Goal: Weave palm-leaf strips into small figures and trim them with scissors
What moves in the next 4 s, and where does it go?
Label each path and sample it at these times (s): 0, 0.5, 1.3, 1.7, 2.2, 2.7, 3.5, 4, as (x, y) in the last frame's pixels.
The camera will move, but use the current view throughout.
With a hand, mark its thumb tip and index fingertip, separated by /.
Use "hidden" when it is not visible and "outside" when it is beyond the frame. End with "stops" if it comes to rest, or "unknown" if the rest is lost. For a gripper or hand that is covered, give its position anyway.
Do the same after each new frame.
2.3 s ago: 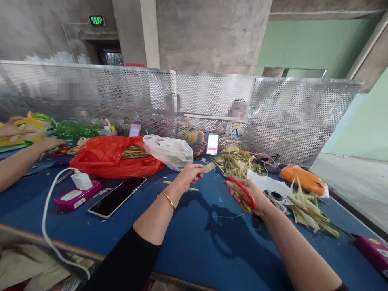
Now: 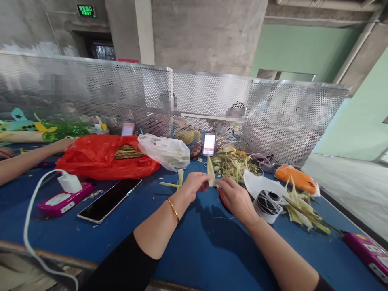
red and yellow handled scissors: (223, 200) (223, 191) (227, 189) (232, 183) (216, 178) (225, 196) (222, 187) (224, 197)
pointed palm-leaf piece: (211, 172) (203, 167) (201, 165) (200, 165) (191, 159) (191, 160) (205, 167) (216, 173)
left hand: (214, 177)/(210, 179) (205, 171)/(203, 173) (203, 168)/(200, 171) (201, 168)/(200, 171) (193, 163)/(191, 165) (193, 162)/(191, 165) (206, 171)/(204, 173) (219, 177)/(216, 181)
right hand: (221, 188)/(214, 182) (234, 200)/(229, 187) (224, 191)/(224, 187) (229, 185)/(233, 184) (213, 179)/(216, 180) (227, 195)/(227, 195) (226, 190)/(226, 190) (224, 185)/(219, 180)

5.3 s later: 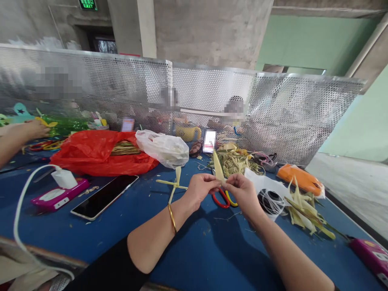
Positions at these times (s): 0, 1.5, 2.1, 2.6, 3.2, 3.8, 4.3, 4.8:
right hand: (221, 183)/(228, 183) (224, 183)/(229, 179) (223, 182)/(228, 179) (224, 184)/(216, 184) (226, 181)/(226, 184) (224, 183)/(220, 184) (226, 181)/(223, 185) (225, 183)/(224, 186)

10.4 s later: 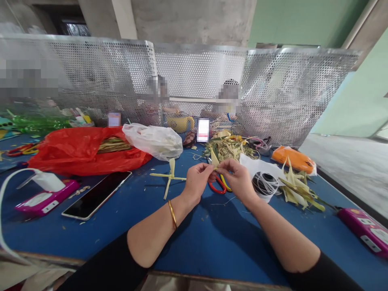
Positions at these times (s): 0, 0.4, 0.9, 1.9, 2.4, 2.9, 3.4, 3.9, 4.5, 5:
red and yellow handled scissors: (218, 181) (218, 181) (218, 181) (218, 181) (218, 181) (218, 181) (218, 181) (216, 178) (220, 169) (221, 172)
pointed palm-leaf piece: (215, 160) (217, 160) (215, 162) (216, 163) (216, 163) (217, 165) (217, 163) (209, 161) (201, 155) (195, 150)
left hand: (215, 166)/(215, 170) (216, 168)/(218, 169) (216, 166)/(216, 172) (216, 168)/(216, 168) (216, 166)/(216, 172) (216, 167)/(216, 168) (219, 167)/(216, 167) (210, 162)/(207, 165) (200, 157)/(200, 159) (194, 152)/(193, 154)
right hand: (218, 169)/(220, 171) (219, 168)/(222, 170) (218, 169)/(220, 171) (218, 169)/(220, 172) (219, 167)/(221, 170) (219, 168)/(220, 167) (217, 168)/(218, 171) (221, 182)/(222, 177) (216, 170)/(217, 174) (212, 179)/(215, 166)

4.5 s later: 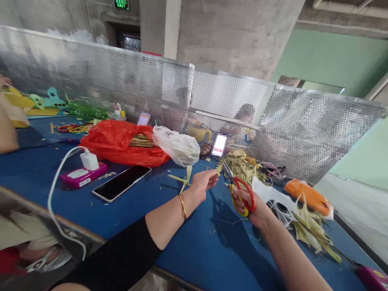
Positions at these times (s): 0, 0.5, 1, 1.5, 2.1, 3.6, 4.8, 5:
red and yellow handled scissors: (236, 187) (238, 190) (234, 194) (235, 196) (238, 189) (248, 188) (237, 197) (236, 196)
pointed palm-leaf piece: (219, 169) (214, 163) (217, 164) (219, 166) (221, 170) (230, 178) (221, 169) (221, 170)
left hand: (217, 171)/(217, 173) (213, 164)/(212, 166) (216, 167)/(213, 167) (217, 169)/(214, 169) (217, 170)/(216, 168) (227, 179)/(227, 178) (219, 170)/(218, 168) (218, 170)/(217, 169)
right hand: (231, 187)/(230, 191) (228, 195)/(231, 182) (229, 198)/(228, 186) (229, 197)/(226, 189) (229, 191)/(232, 181) (234, 186)/(237, 179) (224, 195)/(226, 196) (224, 194)/(227, 199)

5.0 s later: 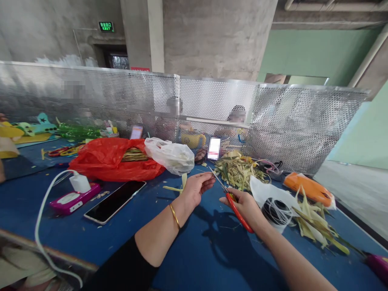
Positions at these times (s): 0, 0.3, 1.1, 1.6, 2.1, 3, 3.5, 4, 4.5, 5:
red and yellow handled scissors: (231, 200) (231, 201) (219, 198) (222, 193) stops
pointed palm-leaf piece: (215, 174) (215, 174) (222, 181) (225, 186) (226, 187) (223, 185) (224, 205) (221, 210) (220, 211) (214, 202)
black spool of white thread: (276, 214) (276, 214) (276, 214) (276, 214) (276, 214) (276, 214) (276, 214) (270, 213) (256, 209) (265, 215)
left hand: (212, 175)/(211, 174) (211, 174)/(210, 174) (220, 181)/(219, 175) (224, 187)/(224, 180) (226, 186)/(224, 182) (222, 182)/(222, 183) (223, 203)/(223, 207) (222, 203)/(221, 208) (223, 209)/(221, 212) (217, 201)/(216, 203)
right hand: (220, 199)/(225, 204) (220, 200)/(225, 205) (221, 194)/(219, 190) (223, 186)/(222, 189) (227, 187)/(228, 191) (229, 188)/(228, 187) (236, 225)/(234, 227) (230, 221)/(229, 224) (223, 237)/(225, 235) (261, 208)/(264, 201)

